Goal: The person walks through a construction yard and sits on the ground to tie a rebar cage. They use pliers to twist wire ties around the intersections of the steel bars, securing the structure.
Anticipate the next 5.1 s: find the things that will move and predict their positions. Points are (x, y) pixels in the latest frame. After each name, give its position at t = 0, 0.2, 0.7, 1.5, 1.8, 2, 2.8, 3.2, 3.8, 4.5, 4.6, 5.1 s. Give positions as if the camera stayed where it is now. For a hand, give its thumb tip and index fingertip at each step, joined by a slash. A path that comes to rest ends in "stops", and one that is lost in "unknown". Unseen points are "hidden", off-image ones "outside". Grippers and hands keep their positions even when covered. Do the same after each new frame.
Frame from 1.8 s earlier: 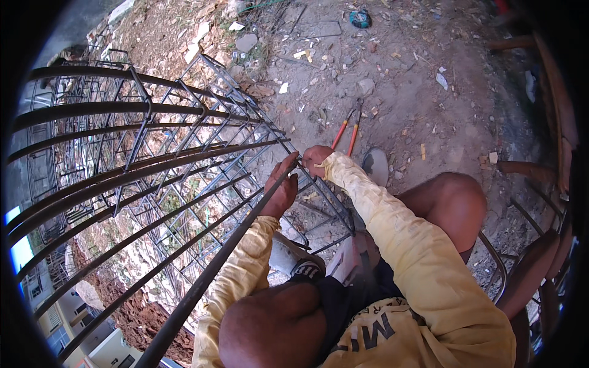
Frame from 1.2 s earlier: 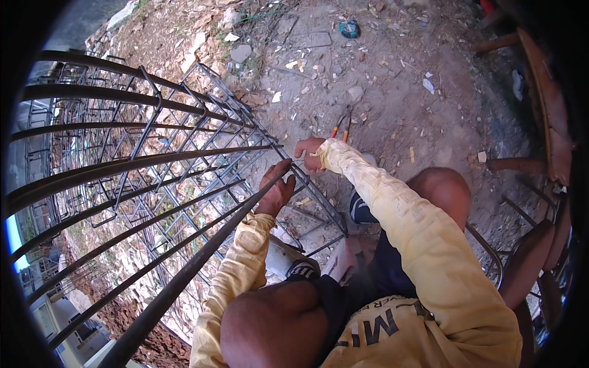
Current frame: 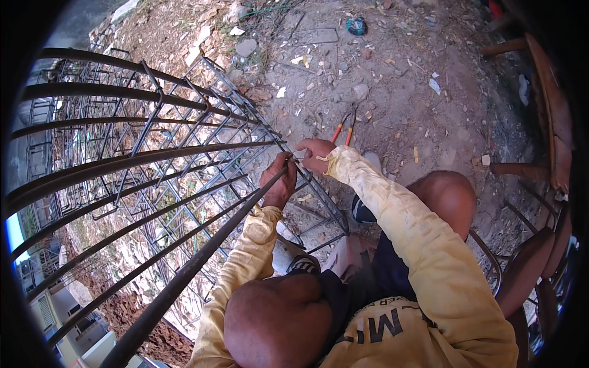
pliers with orange-red handles: (346, 126) (346, 126) (346, 126) (346, 126) (346, 126) (346, 126) (346, 126) (346, 126) (346, 126) (355, 126) (353, 121) (383, 130)
thin tie wire: (296, 157) (295, 158) (286, 165) (294, 163) (292, 170) (293, 169) (294, 166) (292, 163) hidden hidden hidden hidden
left hand: (293, 159)/(290, 156) (292, 159)/(288, 155) (289, 170)/(283, 156) (291, 175)/(289, 160) (294, 176)/(287, 167) (295, 173)/(289, 168) (290, 168)/(286, 168) (290, 168)/(286, 168) (295, 168)/(290, 167) (298, 174)/(288, 167) (292, 175)/(284, 167) (289, 174)/(286, 154)
right hand: (305, 163)/(300, 152) (304, 167)/(295, 156) (303, 170)/(284, 163) (305, 167)/(299, 156) (299, 188)/(301, 167) (297, 184)/(303, 167) (301, 180)/(303, 174) (295, 157)/(296, 152) (339, 143)/(345, 148) (355, 135)/(359, 134) (352, 130)/(356, 130) (382, 139)/(382, 151)

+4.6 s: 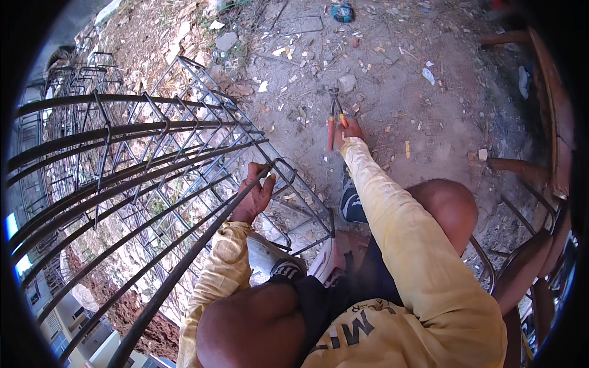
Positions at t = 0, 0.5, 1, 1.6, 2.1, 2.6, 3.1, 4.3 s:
pliers with orange-red handles: (337, 115) (363, 118) (477, 252) (319, 167) (309, 146) (309, 140) (308, 147) (308, 175)
left hand: (272, 176)/(263, 168) (270, 173)/(266, 153) (275, 170)/(269, 152) (271, 180)/(264, 162) stops
right hand: (337, 123)/(343, 122) (365, 138)/(366, 150) (462, 281)/(451, 243) (333, 190)/(324, 176) (331, 158)/(323, 152) (331, 154)/(319, 147) (330, 155)/(316, 150) (323, 187)/(326, 166)

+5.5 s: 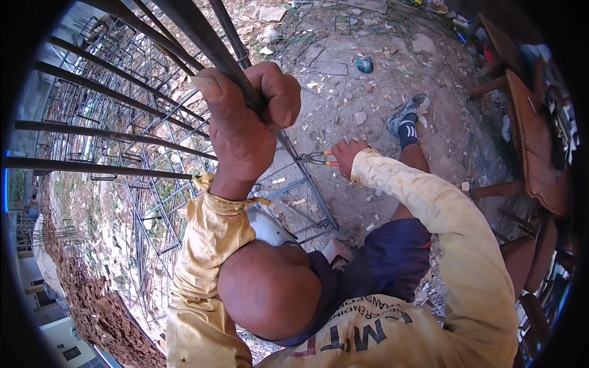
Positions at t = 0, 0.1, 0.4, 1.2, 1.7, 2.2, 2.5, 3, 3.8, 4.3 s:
pliers with orange-red handles: (326, 158) (323, 152) (322, 158) (326, 159) (328, 153) (320, 151) (327, 159) (322, 150) (324, 162) (342, 164)
thin tie wire: hidden hidden hidden hidden hidden hidden (309, 176) (325, 237) (328, 218) (326, 198)
left hand: (164, 89)/(270, 114) (171, 86)/(275, 112) (184, 81)/(277, 113) (212, 75)/(290, 113) (288, 185)/(276, 188) (311, 219)/(311, 219) (309, 180)/(309, 179) (323, 243)/(323, 245) (324, 224)/(327, 221) (321, 200)/(324, 199)
right hand: (342, 165)/(336, 147) (341, 162)/(335, 142) (331, 163)/(346, 162) (342, 169)/(346, 157) (340, 165)/(343, 148) (330, 158)/(343, 149) (339, 175)/(342, 172) (333, 159)/(338, 141) (330, 168)/(347, 172) (348, 170)/(357, 167)

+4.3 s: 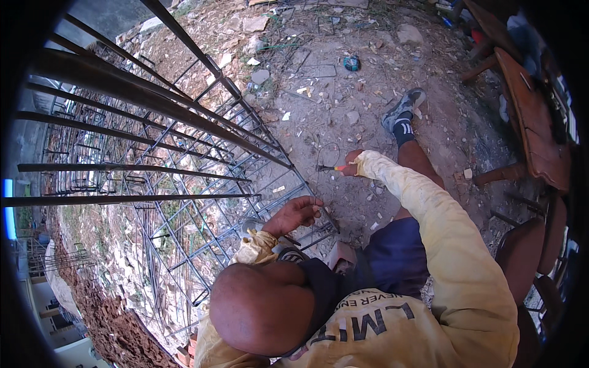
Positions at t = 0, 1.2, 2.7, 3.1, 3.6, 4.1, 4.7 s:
pliers with orange-red handles: (337, 168) (349, 177) (354, 176) stops
thin tie wire: (321, 204) (267, 216) (350, 144) (347, 157) (339, 190) (335, 190) (331, 215)
left hand: (316, 208)/(320, 206) (261, 210)/(267, 208) (333, 133)/(329, 143) (318, 146)/(325, 155) (315, 165)/(319, 173) (323, 193)/(321, 195) (307, 210)/(305, 209)
right hand: (343, 173)/(352, 169) (355, 184)/(360, 182) (368, 147)/(363, 147) (364, 160)/(361, 162) (349, 193)/(351, 195) (345, 192)/(341, 191) (351, 212)/(348, 213)

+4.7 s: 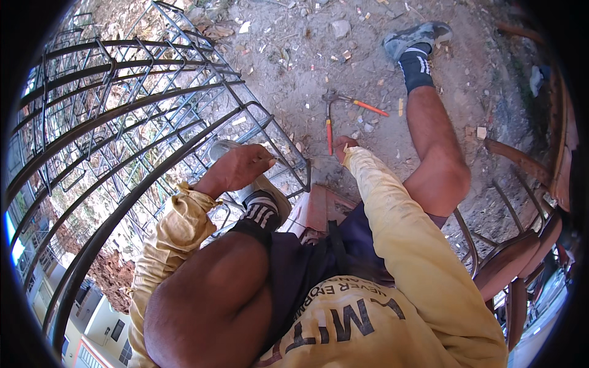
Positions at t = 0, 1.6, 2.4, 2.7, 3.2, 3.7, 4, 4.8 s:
left hand: (269, 171)/(269, 166) (302, 162)/(297, 157) (295, 171)/(291, 171) (302, 162)/(302, 163) (305, 166)/(304, 163) (311, 155)/(310, 156) (314, 152)/(310, 151) (305, 163)/(304, 163)
right hand: (336, 146)/(333, 145) (330, 147)/(331, 144) (324, 163)/(320, 161) (320, 162)/(319, 163) (316, 161)/(316, 161) (310, 163)/(312, 161) (308, 160)/(312, 154) (318, 162)/(322, 166)

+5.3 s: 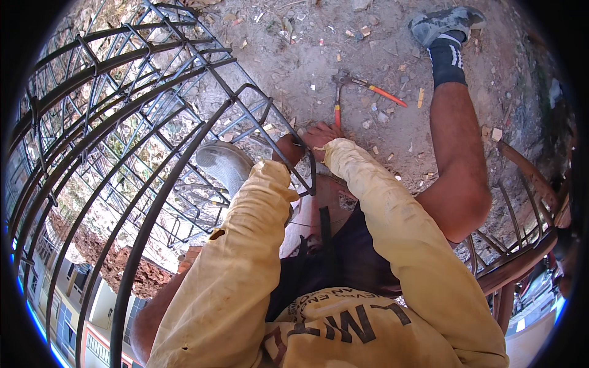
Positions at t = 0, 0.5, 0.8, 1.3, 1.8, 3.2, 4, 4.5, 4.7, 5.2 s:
pliers with orange-red handles: (353, 96) (353, 96) (349, 95) (339, 101) (432, 60) (362, 143) (336, 125) (334, 128) stops
thin tie wire: (306, 144) (311, 148) (332, 151) (326, 151) (329, 161) (338, 175) (324, 145) (301, 115) (303, 119) (306, 124)
left hand: (304, 146)/(299, 145) (304, 149)/(299, 147) (304, 147)/(300, 148) (295, 146)/(297, 142) (278, 131)/(273, 128) (265, 153)/(283, 152) (284, 126)/(310, 130) (221, 74)/(261, 68) (227, 78)/(267, 74) (258, 103)/(297, 105)
right hand: (311, 144)/(306, 139) (315, 145)/(316, 143) (355, 100)/(363, 89) (348, 101)/(360, 103) (443, 135)/(425, 111) (381, 151)/(377, 146) (352, 138)/(347, 137) (350, 132)/(342, 131) (349, 133)/(339, 127) (355, 146)/(355, 133)

